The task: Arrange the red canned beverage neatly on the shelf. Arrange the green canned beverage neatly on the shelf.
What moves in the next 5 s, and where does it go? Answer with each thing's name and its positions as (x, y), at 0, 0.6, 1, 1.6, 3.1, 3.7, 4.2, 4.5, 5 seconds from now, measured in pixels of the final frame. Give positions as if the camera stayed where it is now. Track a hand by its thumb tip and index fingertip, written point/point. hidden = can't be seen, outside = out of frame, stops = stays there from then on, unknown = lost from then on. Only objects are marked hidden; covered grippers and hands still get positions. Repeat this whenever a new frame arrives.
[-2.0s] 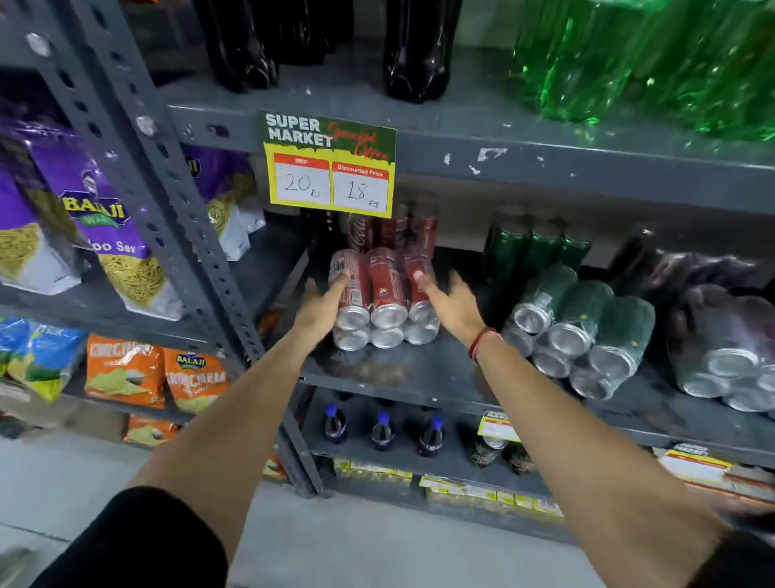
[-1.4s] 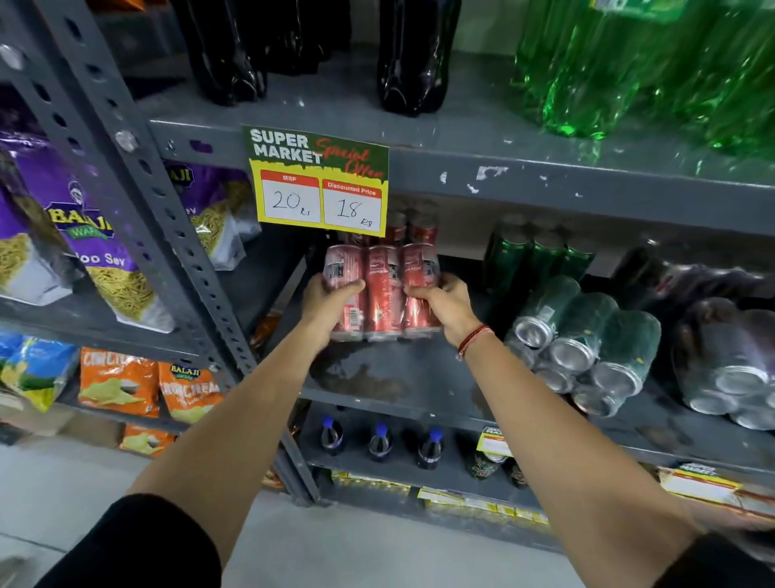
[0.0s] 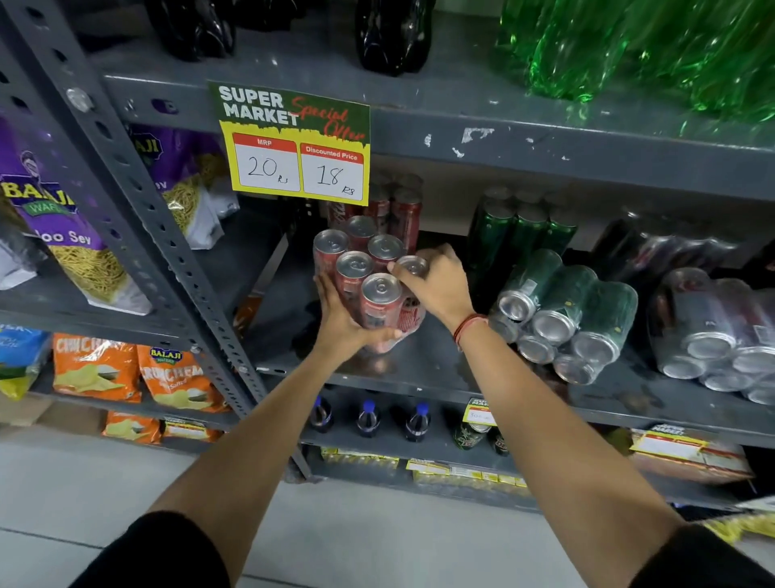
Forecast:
green can six-pack: (564, 315) (564, 315) (564, 315) (564, 315) (563, 313) (553, 296) (552, 305) stops
left hand: (399, 335)/(322, 272) (307, 323)/(296, 320) (348, 345)/(324, 317) (336, 334)/(312, 305) (542, 291)/(523, 295) (519, 332)/(499, 289) (507, 354)/(491, 329) (513, 370)/(506, 335) (500, 303)/(520, 318)
right hand: (392, 267)/(408, 273) (357, 280)/(370, 303) (419, 289)/(427, 254) (387, 321)/(413, 293) (587, 313)/(590, 314) (570, 331)/(603, 294) (654, 272)/(627, 271) (618, 280)/(601, 274) (576, 346)/(593, 330)

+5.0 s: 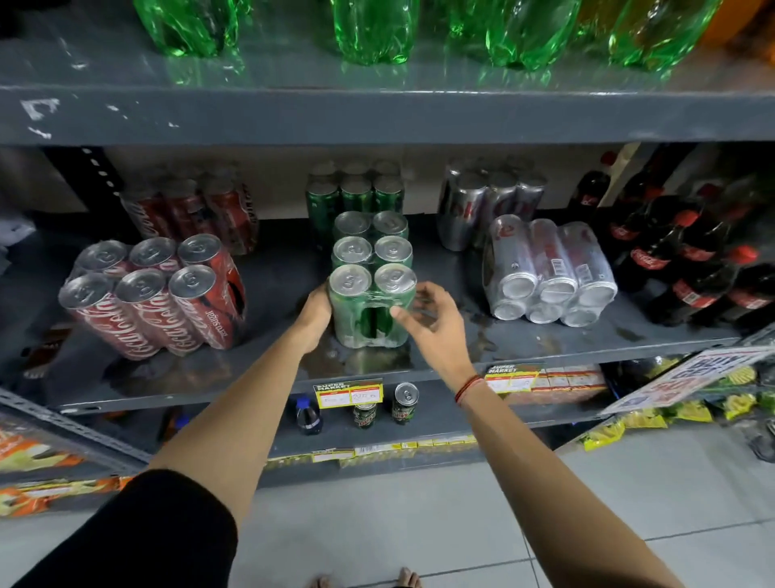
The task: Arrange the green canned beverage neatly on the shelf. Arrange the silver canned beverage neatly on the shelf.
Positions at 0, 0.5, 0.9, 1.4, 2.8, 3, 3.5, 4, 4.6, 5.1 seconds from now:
green can six-pack: (372, 279) (371, 277) (372, 275) (353, 273) stops
silver Diet Coke six-pack: (550, 270) (550, 270) (550, 270) (550, 270) (523, 279) (523, 269) (515, 264) (515, 262) (516, 268) (521, 266)
left hand: (333, 283)/(355, 294) (384, 345)/(380, 325) (424, 332)/(371, 311) (344, 320)/(306, 285) (543, 252)/(508, 258) (538, 258)/(505, 252) (514, 285)/(480, 249) (534, 304)/(494, 270) (486, 258)/(495, 252) (559, 331)/(502, 295)
right hand: (391, 313)/(411, 293) (432, 234)/(425, 242) (407, 227)/(401, 231) (396, 261)/(407, 268) (570, 249)/(576, 262) (574, 251)/(577, 258) (565, 282)/(581, 266) (584, 225)/(571, 225) (556, 268)/(570, 277) (584, 211)/(575, 217)

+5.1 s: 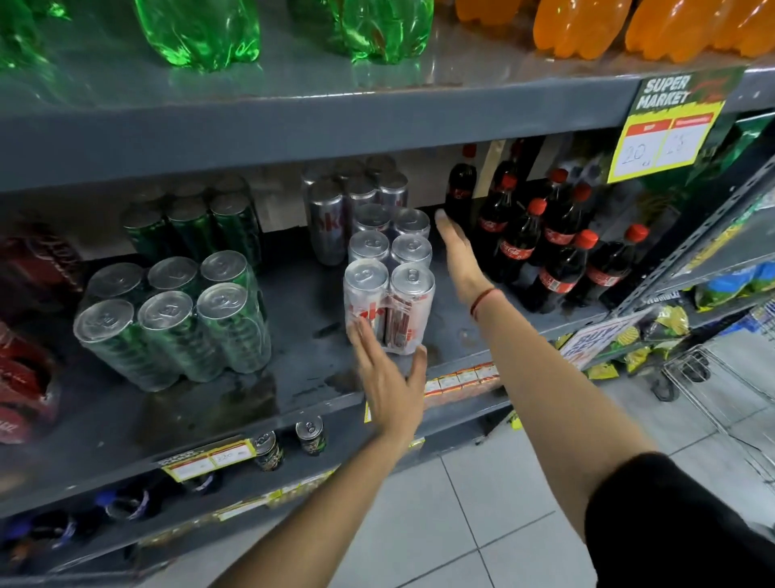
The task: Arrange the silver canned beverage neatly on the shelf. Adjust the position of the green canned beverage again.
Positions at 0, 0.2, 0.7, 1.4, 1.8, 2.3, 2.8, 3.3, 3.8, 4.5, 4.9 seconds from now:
green can six-pack: (176, 319) (176, 319) (176, 319) (176, 319) (176, 319) (176, 319) (176, 319) (176, 319) (196, 326) (215, 360) (219, 359)
silver Diet Coke six-pack: (390, 276) (383, 274) (394, 267) (397, 274) (415, 293) (421, 297) (427, 298) (448, 292) stops
left hand: (423, 347)/(361, 316) (423, 343)/(347, 306) (388, 327)/(338, 273) (380, 346)/(355, 316) (397, 371)/(371, 340) (397, 376)/(372, 344) (397, 376)/(370, 337) (154, 390)/(113, 388) (182, 402)/(139, 362) (190, 442)/(147, 400) (190, 445)/(144, 401)
right hand: (433, 213)/(435, 217) (413, 221)/(415, 227) (431, 248)/(448, 255) (428, 325)/(442, 289) (446, 351)/(461, 315) (450, 359)/(466, 324) (453, 359)/(468, 321) (249, 385)/(273, 356) (233, 373)/(263, 334) (271, 416)/(289, 358) (269, 417)/(290, 358)

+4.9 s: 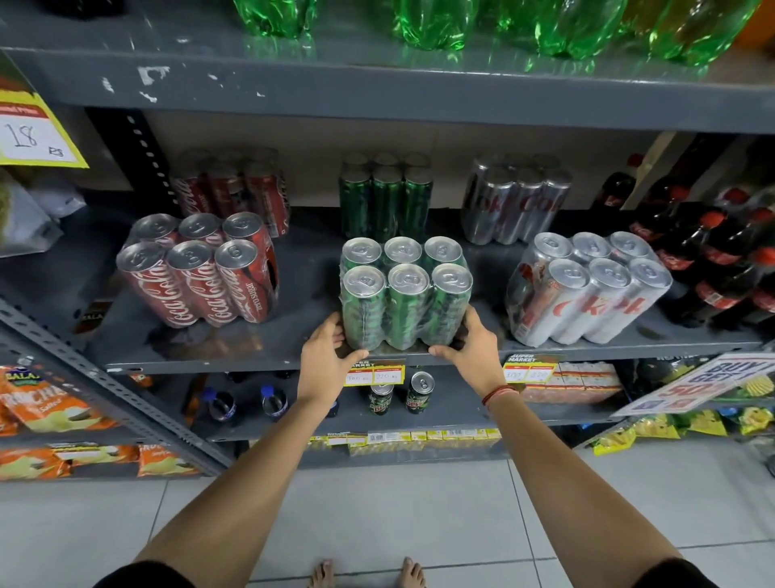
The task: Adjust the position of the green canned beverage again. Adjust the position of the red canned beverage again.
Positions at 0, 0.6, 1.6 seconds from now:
red Coca-Cola six-pack: (200, 269) (200, 269) (247, 292)
left hand: (369, 353)/(340, 313) (224, 342)/(206, 331) (184, 354)/(156, 319)
right hand: (429, 350)/(450, 308) (320, 371)/(332, 357) (240, 354)/(267, 314)

